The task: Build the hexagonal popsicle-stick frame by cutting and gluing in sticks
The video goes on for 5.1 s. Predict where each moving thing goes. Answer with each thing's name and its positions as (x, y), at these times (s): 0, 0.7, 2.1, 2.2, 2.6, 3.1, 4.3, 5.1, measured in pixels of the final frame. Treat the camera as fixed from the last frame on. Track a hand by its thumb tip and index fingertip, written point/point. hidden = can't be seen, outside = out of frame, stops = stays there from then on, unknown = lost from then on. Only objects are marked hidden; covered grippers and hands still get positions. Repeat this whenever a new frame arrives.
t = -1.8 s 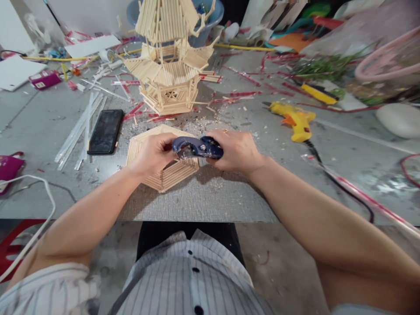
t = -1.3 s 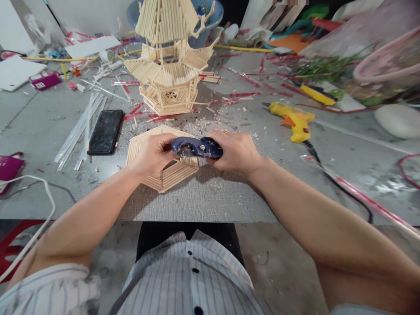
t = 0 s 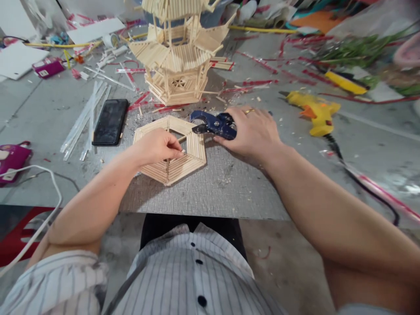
yellow hot glue gun: (314, 108) (314, 108) (314, 108) (314, 108) (316, 102) hidden (227, 146) (227, 146)
short wooden stick piece: (182, 152) (182, 154) hidden hidden hidden (173, 127) (168, 118) (171, 119)
left hand: (179, 155)/(179, 156) (180, 156)/(180, 159) (177, 156)/(177, 158) (177, 155)/(176, 157) (175, 156)/(176, 156) (174, 127)/(172, 129) (171, 118)/(166, 122) (172, 118)/(167, 122)
right hand: (214, 137)/(221, 116) (213, 139)/(222, 117) (219, 129)/(225, 113) (242, 112)/(247, 102) (306, 113)/(334, 111) unknown

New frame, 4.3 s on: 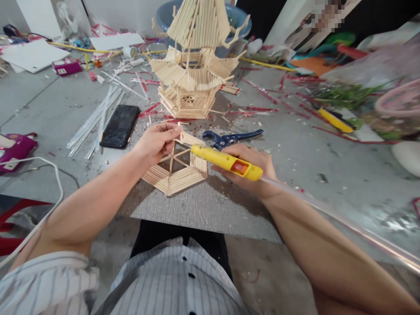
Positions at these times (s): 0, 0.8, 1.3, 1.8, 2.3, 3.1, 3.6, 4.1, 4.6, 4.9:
yellow hot glue gun: (231, 164) (232, 163) (232, 164) (232, 164) (232, 163) (233, 162) (240, 154) (248, 137) stops
short wooden stick piece: (179, 129) (181, 131) (181, 131) (182, 131) (182, 131) (183, 131) (184, 132) (191, 139) stops
left hand: (181, 130)/(176, 133) (182, 130)/(177, 133) (183, 130)/(178, 133) (183, 131)/(178, 134) (184, 131)/(178, 134) (185, 131)/(179, 134) (186, 133)/(180, 136) (193, 143)/(190, 142) stops
right hand: (215, 165)/(217, 159) (216, 165)/(219, 160) (216, 165)/(218, 160) (218, 165)/(220, 161) (216, 165)/(218, 160) (214, 165)/(218, 160) (217, 162)/(226, 155) (228, 151)/(232, 152) stops

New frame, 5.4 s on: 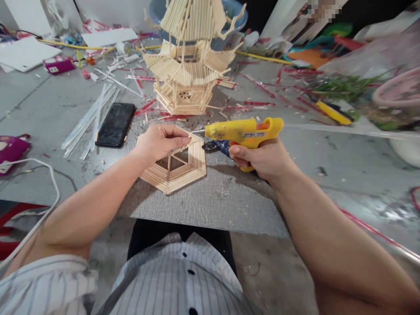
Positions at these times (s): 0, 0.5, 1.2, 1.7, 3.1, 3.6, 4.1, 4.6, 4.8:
yellow hot glue gun: (247, 131) (247, 131) (246, 132) (286, 109) (278, 113) stops
short wooden stick piece: (190, 136) (190, 134) (190, 133) (183, 162) (181, 165) stops
left hand: (191, 140)/(188, 140) (191, 139)/(190, 138) (190, 139)/(189, 139) (181, 159)/(180, 158) (181, 167)/(181, 169) stops
right hand: (226, 148)/(235, 147) (226, 148)/(235, 146) (223, 150)/(233, 146) (254, 121)/(263, 124) (255, 126)/(260, 126) stops

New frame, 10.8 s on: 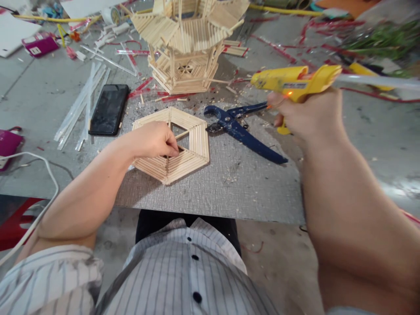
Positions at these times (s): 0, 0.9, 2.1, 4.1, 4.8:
yellow hot glue gun: (295, 81) (293, 82) (293, 81) hidden (331, 97)
left hand: (177, 155)/(176, 156) (176, 156)/(176, 156) (177, 155)/(175, 157) (149, 115)/(146, 115) (145, 110)/(142, 110)

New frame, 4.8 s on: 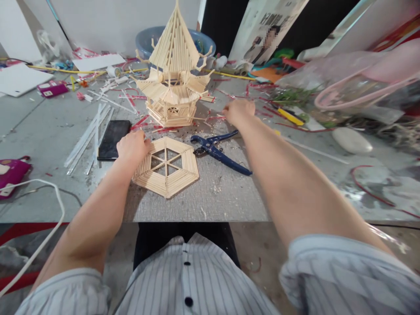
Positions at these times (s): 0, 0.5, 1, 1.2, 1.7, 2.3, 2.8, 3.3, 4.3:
thin wooden stick: hidden hidden (208, 101) (209, 102) (199, 153) (200, 152) (201, 150) (201, 162) (201, 159)
left hand: (148, 140)/(144, 139) (154, 144)/(147, 145) (150, 143)/(147, 145) (149, 142)/(147, 144) (142, 140)/(144, 142) (147, 141)/(148, 140) (143, 138)/(146, 136) (152, 147)/(162, 141) (169, 151)/(161, 138)
right hand: (225, 112)/(225, 115) (216, 113)/(221, 118) (207, 107)/(210, 110) (208, 106)/(208, 107) (197, 155)/(199, 154) (198, 151)/(202, 152) (201, 147)/(203, 149) (198, 162)/(202, 162) (198, 155)/(198, 156)

